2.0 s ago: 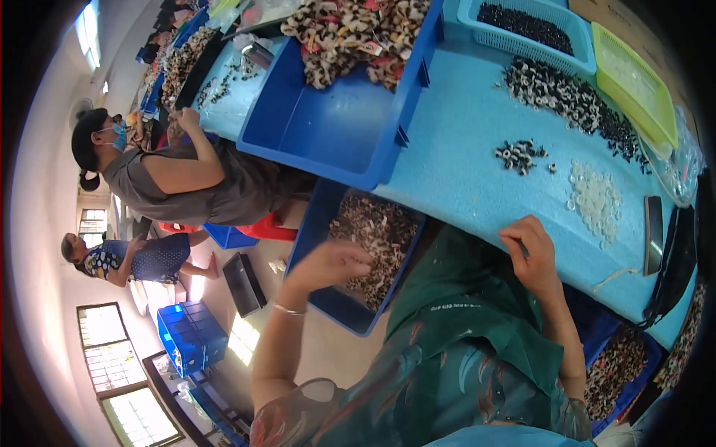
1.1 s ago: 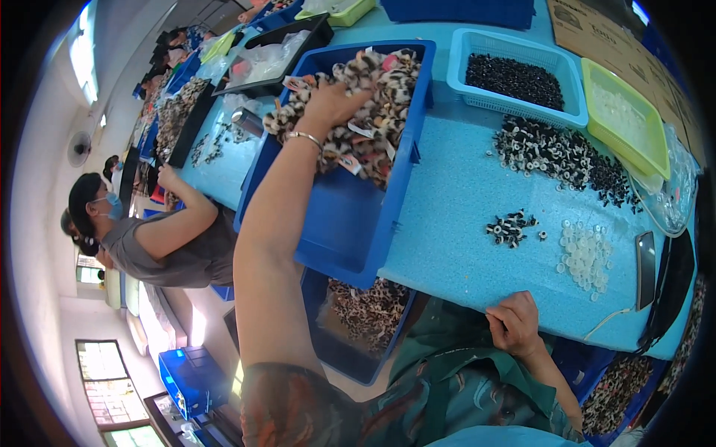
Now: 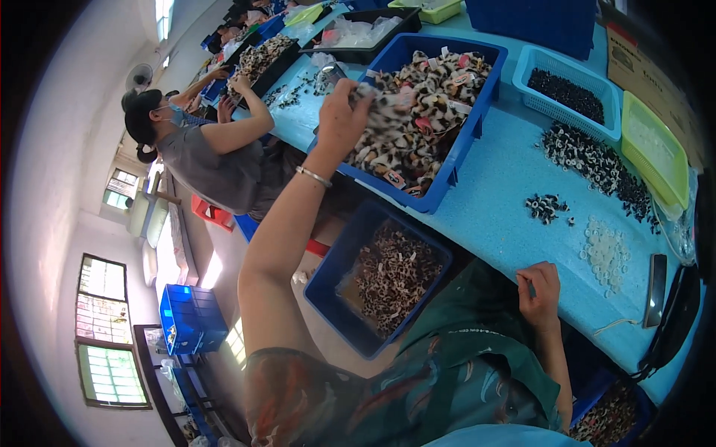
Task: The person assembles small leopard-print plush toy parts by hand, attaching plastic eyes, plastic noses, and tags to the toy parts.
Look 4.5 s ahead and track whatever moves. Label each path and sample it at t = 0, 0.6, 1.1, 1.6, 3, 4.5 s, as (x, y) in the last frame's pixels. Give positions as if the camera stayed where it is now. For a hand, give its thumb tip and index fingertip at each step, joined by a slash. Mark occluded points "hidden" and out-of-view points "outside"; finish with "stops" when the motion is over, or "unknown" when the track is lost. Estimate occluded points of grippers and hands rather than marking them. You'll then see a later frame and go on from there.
leopard-print plush toy part: (383, 108) (504, 282) (508, 273) (502, 292) (506, 285) (504, 317)
left hand: (369, 102)/(358, 92) (518, 262)/(523, 249) (502, 288)/(506, 270) (503, 312)/(511, 290) (502, 297)/(502, 284) (508, 321)/(513, 302)
right hand: (521, 274)/(523, 272) (526, 293)/(523, 280) (530, 292)/(540, 282) (511, 307)/(513, 305) (512, 306)/(514, 306) (519, 312)/(520, 307)

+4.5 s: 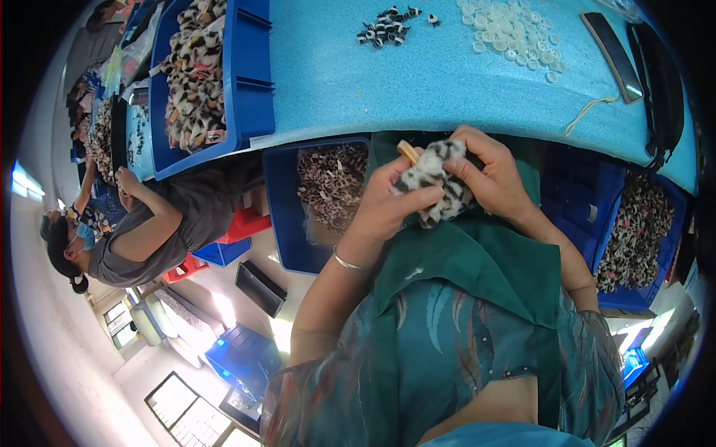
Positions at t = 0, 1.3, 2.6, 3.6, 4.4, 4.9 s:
leopard-print plush toy part: (434, 183) (426, 163) (432, 173) (449, 179) (438, 185) (443, 184)
clear plastic washer: hidden hidden (485, 58) (490, 57) (439, 161) hidden
left hand: (437, 187)/(435, 158) (397, 141)/(412, 135) (416, 144)/(425, 136) (437, 184)/(447, 164) (443, 185)/(454, 180) (440, 182)/(450, 171)
right hand: (448, 166)/(446, 160) (443, 17)/(437, 8) (447, 168)/(442, 157) (498, 66)/(495, 55) (448, 158)/(444, 156) (455, 176)/(449, 161)

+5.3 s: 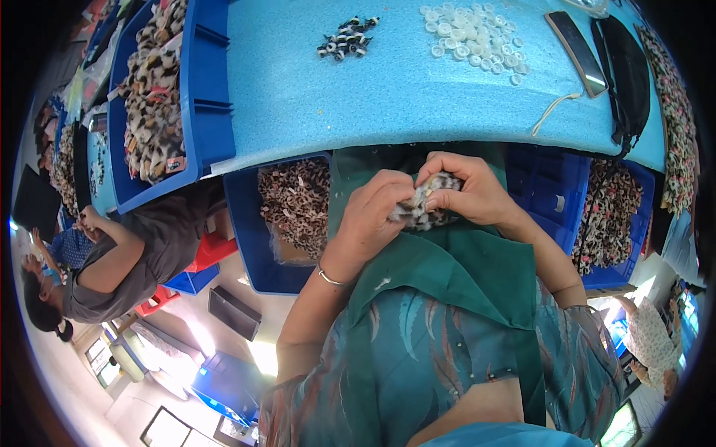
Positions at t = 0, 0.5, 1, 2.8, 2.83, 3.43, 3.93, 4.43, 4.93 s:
leopard-print plush toy part: (427, 201) (419, 196) (413, 195) (417, 207) (417, 205) (408, 194) (416, 202) (395, 195) (383, 187)
black plastic toy eye: hidden hidden hidden (415, 195) (414, 195) hidden hidden (399, 183) (381, 169)
black plastic toy eye: hidden hidden hidden hidden hidden hidden hidden (364, 51) (374, 72)
left hand: (413, 203)/(414, 189) (395, 197)/(401, 184) (402, 193)/(403, 186) (400, 196)/(414, 182) (400, 196)/(412, 179) (388, 184)/(404, 169) (426, 222)/(421, 183) (380, 190)/(379, 165) (354, 168)/(370, 156)
right hand: (427, 204)/(422, 183) (420, 189)/(412, 171) (420, 187)/(415, 175) (427, 172)/(430, 170) (428, 169)/(433, 165) (418, 199)/(429, 186) (431, 178)/(432, 171) (392, 65)/(379, 57) (376, 79)/(374, 68)

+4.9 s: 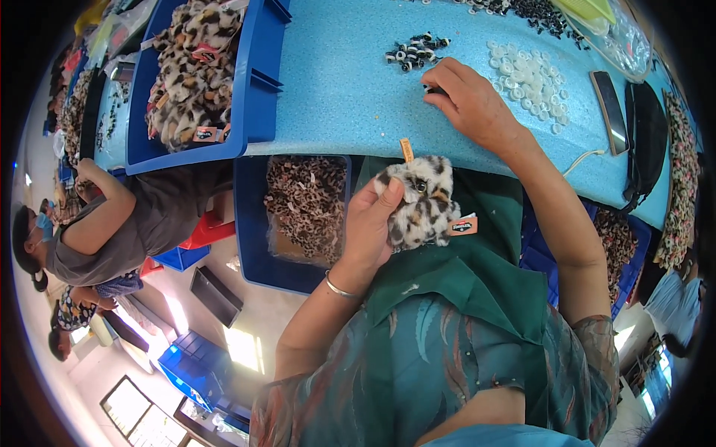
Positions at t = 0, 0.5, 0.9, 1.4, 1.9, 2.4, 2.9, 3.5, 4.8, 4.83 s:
leopard-print plush toy part: (420, 203) (421, 212) (428, 224) (425, 215) (444, 240) (447, 219) (441, 209) (442, 225) (436, 204) (436, 202)
clear plastic washer: hidden hidden hidden hidden hidden (500, 89) (495, 101) (441, 208) hidden hidden
left hand: (396, 179)/(411, 170) (406, 180)/(421, 171) (417, 206)/(426, 188) (414, 218)/(422, 200) (440, 242)/(448, 225) (428, 220)/(436, 215) (415, 219)/(429, 218) (430, 222)/(432, 223) (428, 198)/(428, 184) (427, 196)/(427, 183)
right hand: (430, 97)/(432, 86) (437, 207)/(442, 191) (440, 226)/(444, 210) (436, 227)/(441, 213) (455, 223)/(462, 226) (485, 182)/(486, 172) (488, 109)/(489, 103) (451, 205)/(442, 200) (445, 191)/(441, 177) (445, 190)/(441, 175)

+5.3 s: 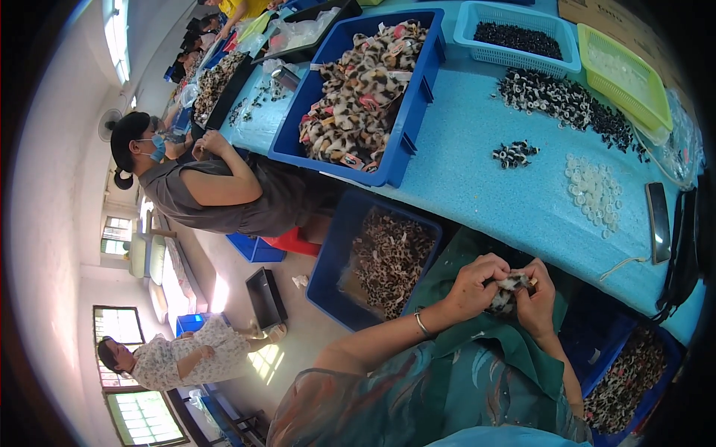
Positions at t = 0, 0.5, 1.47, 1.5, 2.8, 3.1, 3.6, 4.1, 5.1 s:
leopard-print plush toy part: (507, 292) (507, 288) (509, 289) (509, 289) (507, 306) (508, 310) (512, 312) (517, 278) (519, 298)
black plastic toy eye: hidden hidden hidden hidden hidden (513, 304) (507, 308) (512, 284) (517, 291)
black plastic toy eye: hidden hidden hidden hidden hidden (494, 312) (495, 316) (505, 299) (506, 301)
left hand: (500, 279)/(503, 276) (495, 276)/(498, 276) (508, 291)/(506, 282) (509, 292)/(506, 283) (502, 299)/(504, 281) (496, 288)/(505, 285) (508, 297)/(515, 285) (502, 275)/(509, 257) (508, 278)/(517, 270)
right hand: (518, 286)/(515, 276) (517, 282)/(515, 275) (520, 290)/(526, 283) (519, 291)/(526, 285) (520, 305)/(515, 300) (521, 298)/(514, 292) (531, 288)/(529, 285) (504, 311)/(522, 301) (530, 285)/(534, 283)

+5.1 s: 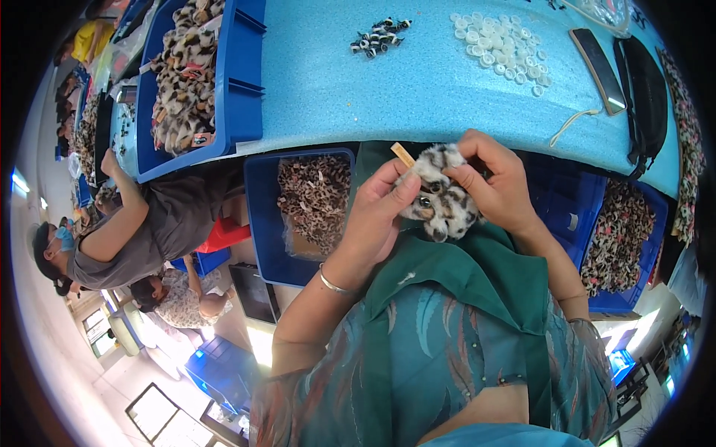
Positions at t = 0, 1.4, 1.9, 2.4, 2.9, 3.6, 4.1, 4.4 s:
leopard-print plush toy part: (440, 193) (400, 172) (405, 181) (406, 185) (453, 180) (419, 209) (436, 196) (442, 204)
black plastic toy eye: (433, 187) (387, 179) hidden hidden hidden hidden hidden hidden
black plastic toy eye: (425, 202) (389, 196) (394, 204) hidden hidden hidden hidden hidden
black plastic toy nose: hidden (436, 25) (416, 179) hidden hidden hidden hidden hidden
left hand: (411, 177)/(423, 162) (377, 165)/(384, 154) (395, 171)/(396, 153) (405, 191)/(403, 174) (438, 190)/(434, 185) (420, 210)/(417, 192) (409, 197)/(428, 184) (425, 207)/(440, 196)
right hand: (448, 173)/(452, 169) (434, 27)/(432, 17) (431, 178)/(419, 167) (433, 205)/(427, 192) (463, 175)/(455, 158) (443, 201)/(439, 190) (490, 138)/(492, 134) (539, 102)/(541, 94)

